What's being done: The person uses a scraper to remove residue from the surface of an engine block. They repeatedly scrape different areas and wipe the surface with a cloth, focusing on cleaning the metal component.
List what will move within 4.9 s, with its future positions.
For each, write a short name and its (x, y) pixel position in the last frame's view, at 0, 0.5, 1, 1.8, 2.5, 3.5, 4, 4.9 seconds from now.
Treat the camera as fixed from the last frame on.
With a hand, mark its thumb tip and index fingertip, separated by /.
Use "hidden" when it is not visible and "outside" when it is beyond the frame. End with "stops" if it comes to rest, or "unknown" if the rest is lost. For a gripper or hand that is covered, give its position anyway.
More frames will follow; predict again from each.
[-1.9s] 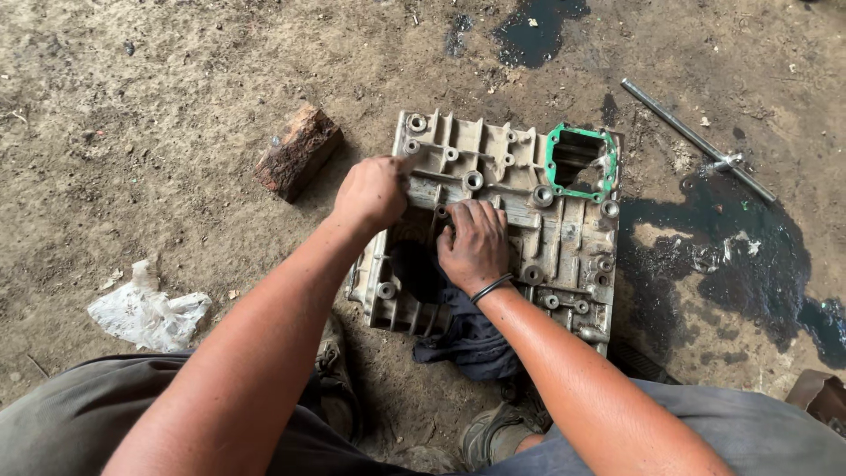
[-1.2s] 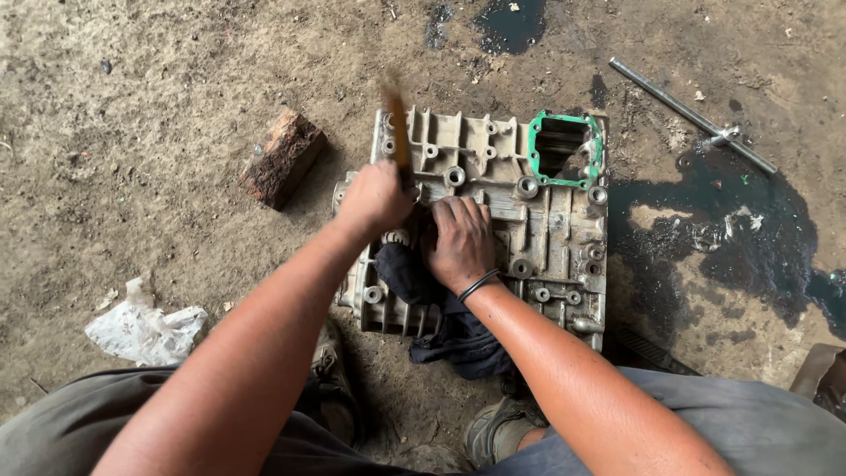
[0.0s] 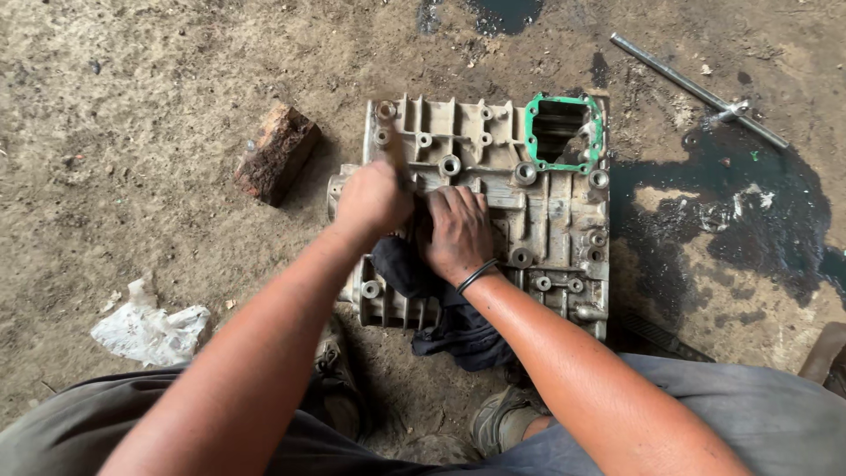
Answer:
yellow and steel scraper blade: (394, 152) (387, 161) (396, 127) (376, 125) (387, 100) (372, 108) (363, 106) (372, 115)
left hand: (397, 183)/(388, 185) (386, 180)/(385, 177) (396, 163)/(388, 167) (399, 178)/(390, 175) (394, 173)/(387, 168) (390, 170)/(381, 164) (391, 162)/(384, 164) (394, 162)/(384, 163)

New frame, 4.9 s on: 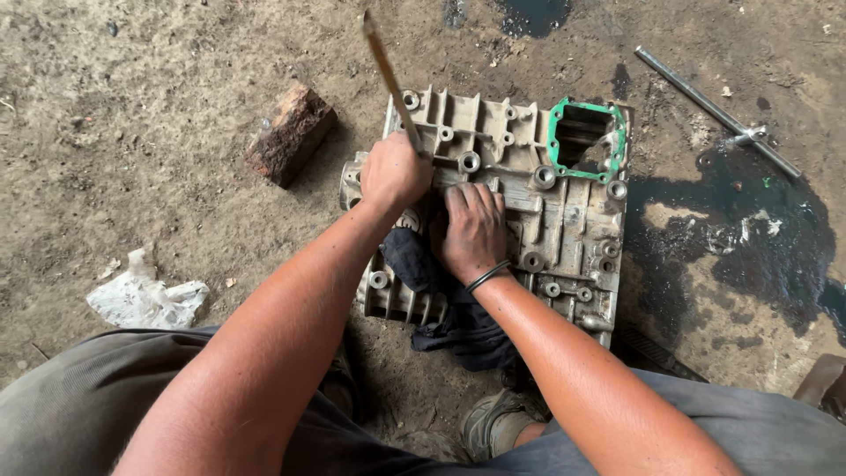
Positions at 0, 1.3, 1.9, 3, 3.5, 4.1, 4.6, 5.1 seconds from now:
yellow and steel scraper blade: (400, 106) (443, 251) (484, 230) (497, 196) (468, 188) (469, 176) (483, 192) (477, 191)
left hand: (418, 155)/(407, 154) (427, 201)/(426, 193) (430, 209)/(425, 191) (450, 222)/(442, 172) (453, 218)/(444, 173) (457, 219)/(442, 177) stops
right hand: (458, 206)/(452, 193) (452, 200)/(456, 195) (478, 237)/(474, 222) (526, 214)/(527, 210) (495, 213)/(503, 209) (488, 181)/(497, 182) (495, 189)/(503, 188) (482, 187)/(505, 196)

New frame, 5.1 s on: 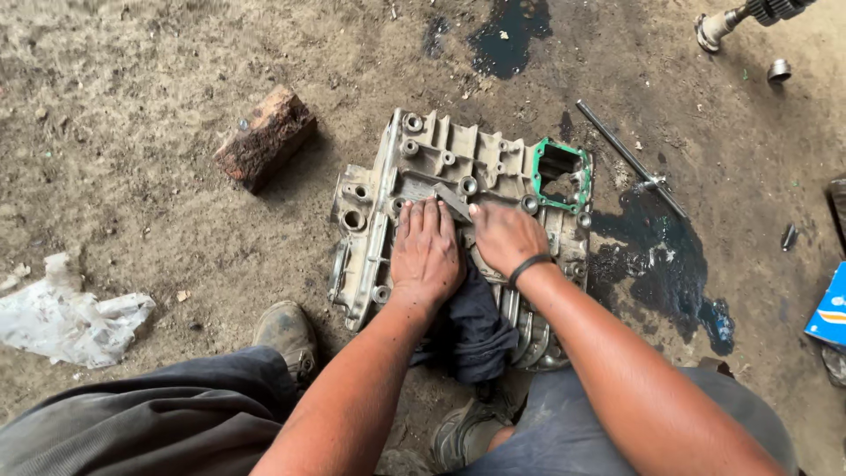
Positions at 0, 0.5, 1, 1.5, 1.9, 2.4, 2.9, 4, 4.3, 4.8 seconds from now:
yellow and steel scraper blade: (465, 213) (506, 246) (465, 223) (454, 200) (450, 198) (456, 205) (468, 214) (482, 219) (482, 215) (462, 206)
right hand: (473, 209)/(488, 219) (476, 230)/(491, 222) (479, 230)/(479, 227) (469, 221)/(472, 219) (466, 207)/(466, 207) (468, 206)/(472, 212) (480, 208)/(485, 218) (470, 233)/(492, 217) (482, 224)/(486, 211) (476, 207)/(479, 209)

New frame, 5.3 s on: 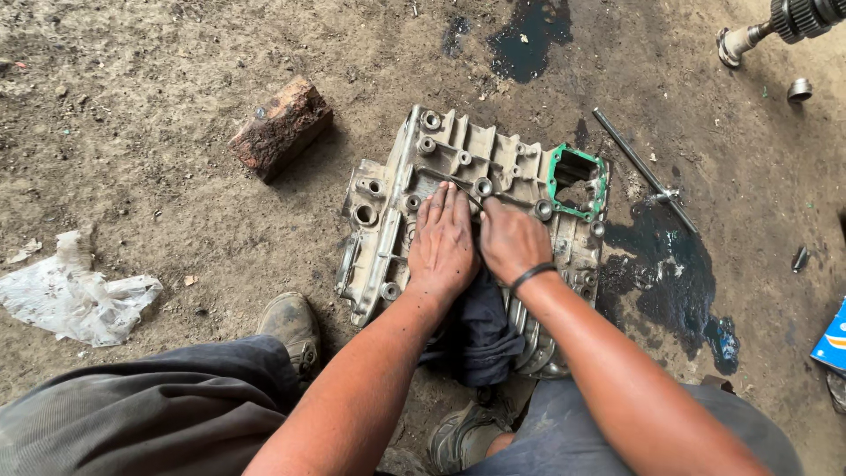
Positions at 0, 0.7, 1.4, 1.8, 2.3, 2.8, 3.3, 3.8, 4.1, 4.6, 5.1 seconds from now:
yellow and steel scraper blade: (480, 206) (471, 202) (469, 204) (457, 198) (448, 217) (524, 185) (523, 176) (490, 197) (503, 248) (602, 179) (609, 199)
dark navy cloth: (478, 329) (478, 329) (478, 329) (478, 329) (478, 329) (478, 329) (478, 329) (478, 329) (478, 329) (478, 329) (499, 331)
left hand: (475, 221)/(459, 193) (465, 229)/(452, 189) (467, 227)/(452, 190) (466, 229)/(455, 196) (406, 198)/(388, 189) (425, 201)/(387, 169) (424, 202)/(386, 172) (433, 214)/(408, 165) (461, 251)/(462, 229) (522, 233)/(513, 239) (469, 290)/(452, 260)
right hand: (489, 215)/(494, 218) (474, 206)/(482, 210) (475, 212)/(482, 219) (459, 198)/(470, 206) (444, 220)/(458, 218) (492, 181)/(473, 179) (489, 185)/(469, 174) (490, 208)/(481, 188) (511, 258)/(495, 245) (549, 224)/(542, 227) (552, 215)/(553, 230)

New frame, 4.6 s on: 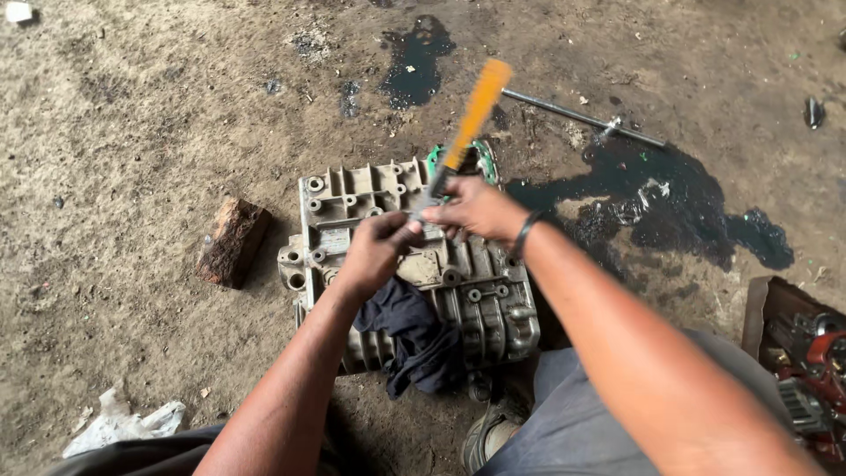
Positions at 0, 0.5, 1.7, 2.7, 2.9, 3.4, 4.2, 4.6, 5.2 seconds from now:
yellow and steel scraper blade: (459, 148) (513, 155) (445, 170) (428, 185) (437, 177) (454, 198) (417, 213) (413, 223) (414, 222)
dark navy cloth: (412, 332) (427, 319) (388, 331) (367, 334) (368, 334) (355, 343) (361, 356) stops
left hand: (417, 225)/(419, 232) (402, 292)/(383, 271) (373, 295)/(371, 298) (328, 257)/(330, 245) (334, 264)/(327, 248) (344, 316)/(344, 264) (350, 321)/(356, 275) stops
right hand: (423, 209)/(426, 213) (468, 192)/(478, 204) (417, 210)/(427, 220) (395, 215)/(405, 224) (397, 213)/(411, 227) (401, 219)/(424, 241) (395, 226)/(401, 221) (391, 227)/(401, 229) (398, 225)/(401, 225)

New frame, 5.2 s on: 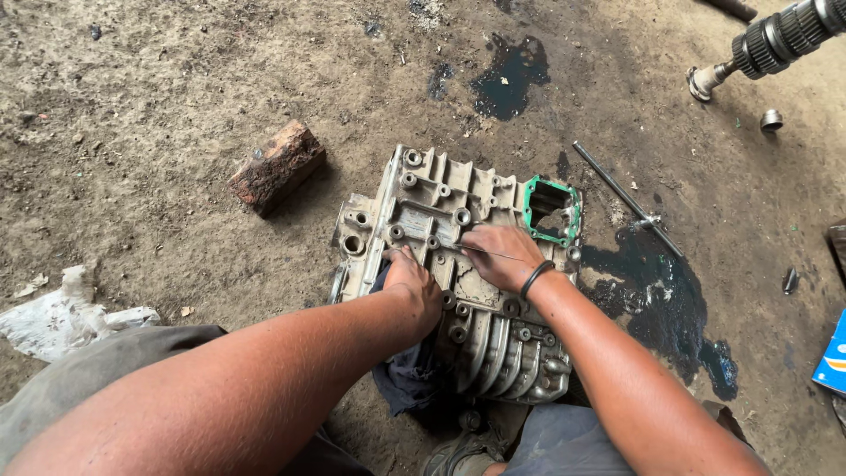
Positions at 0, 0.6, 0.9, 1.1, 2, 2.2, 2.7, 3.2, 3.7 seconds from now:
yellow and steel scraper blade: (489, 254) (477, 257) (479, 252) (493, 240) (480, 249) (497, 240) (473, 240) (487, 227) (509, 229)
left hand: (402, 336)/(419, 287) (402, 336)/(419, 283) (400, 339)/(420, 285) (402, 337)/(421, 284) (406, 331)/(421, 285) (409, 329)/(421, 286) (400, 337)/(420, 287) (406, 329)/(422, 283) (396, 359)/(421, 299)
right hand: (472, 250)/(473, 251) (464, 248)/(469, 248) (468, 243)/(469, 247) (471, 247)/(475, 250) (473, 245)/(474, 249) (469, 250)/(475, 251) (462, 241)/(464, 249) (463, 248)/(466, 244) (444, 239)/(450, 241)

